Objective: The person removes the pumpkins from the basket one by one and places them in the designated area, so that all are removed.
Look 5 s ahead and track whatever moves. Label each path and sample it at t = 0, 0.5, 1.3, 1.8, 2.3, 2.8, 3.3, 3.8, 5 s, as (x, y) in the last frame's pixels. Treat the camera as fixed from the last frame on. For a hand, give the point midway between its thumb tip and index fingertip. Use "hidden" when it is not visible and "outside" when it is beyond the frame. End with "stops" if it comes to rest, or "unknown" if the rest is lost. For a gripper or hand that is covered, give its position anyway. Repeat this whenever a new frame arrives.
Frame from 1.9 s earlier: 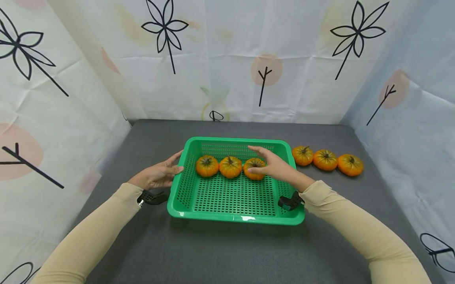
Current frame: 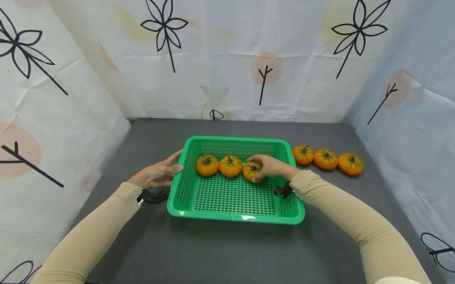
small orange pumpkin: (254, 171) (254, 169) (265, 160) (283, 147) (307, 144) (317, 153) (315, 165) (311, 175) (311, 178)
right hand: (249, 170) (249, 168) (260, 158) (279, 145) (306, 140) (317, 150) (312, 162) (308, 171) (305, 174)

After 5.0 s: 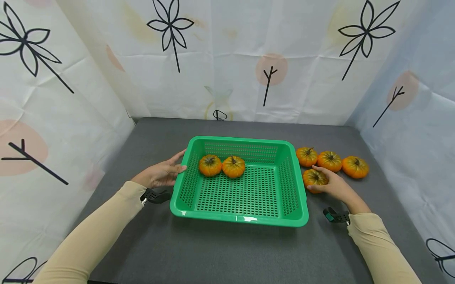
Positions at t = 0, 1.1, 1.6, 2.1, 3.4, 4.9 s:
right hand: (309, 176) (312, 173) (317, 161) (309, 149) (232, 151) (228, 167)

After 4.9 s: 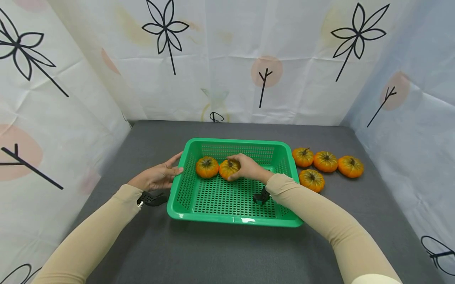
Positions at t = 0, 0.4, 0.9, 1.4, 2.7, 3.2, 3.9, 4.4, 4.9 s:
small orange pumpkin: (230, 170) (230, 170) (231, 171) (233, 170) (239, 154) (255, 148) (293, 148) (316, 155) (336, 167)
right hand: (225, 169) (225, 169) (226, 170) (228, 169) (234, 154) (252, 146) (291, 143) (313, 149) (333, 159)

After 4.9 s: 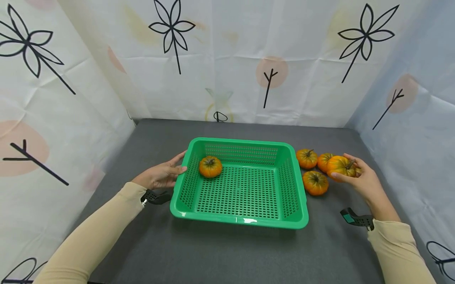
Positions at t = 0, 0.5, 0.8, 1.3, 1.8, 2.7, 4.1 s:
small orange pumpkin: (341, 169) (344, 182) (342, 185) stops
right hand: (338, 161) (342, 176) (339, 180) (336, 180) (336, 180) (337, 179) (326, 145)

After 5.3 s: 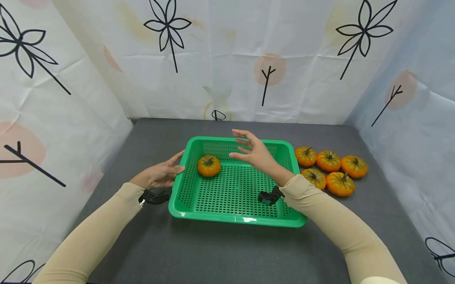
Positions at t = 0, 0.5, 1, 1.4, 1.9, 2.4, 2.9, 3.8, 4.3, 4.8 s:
small orange pumpkin: (208, 166) (208, 166) (208, 166) (209, 166) (209, 167) (209, 164) (218, 151) (259, 137) (294, 134) (334, 140)
right hand: (230, 143) (214, 158) (211, 164) (207, 166) (207, 167) (205, 164) (215, 151) (254, 135) (290, 130) (329, 135)

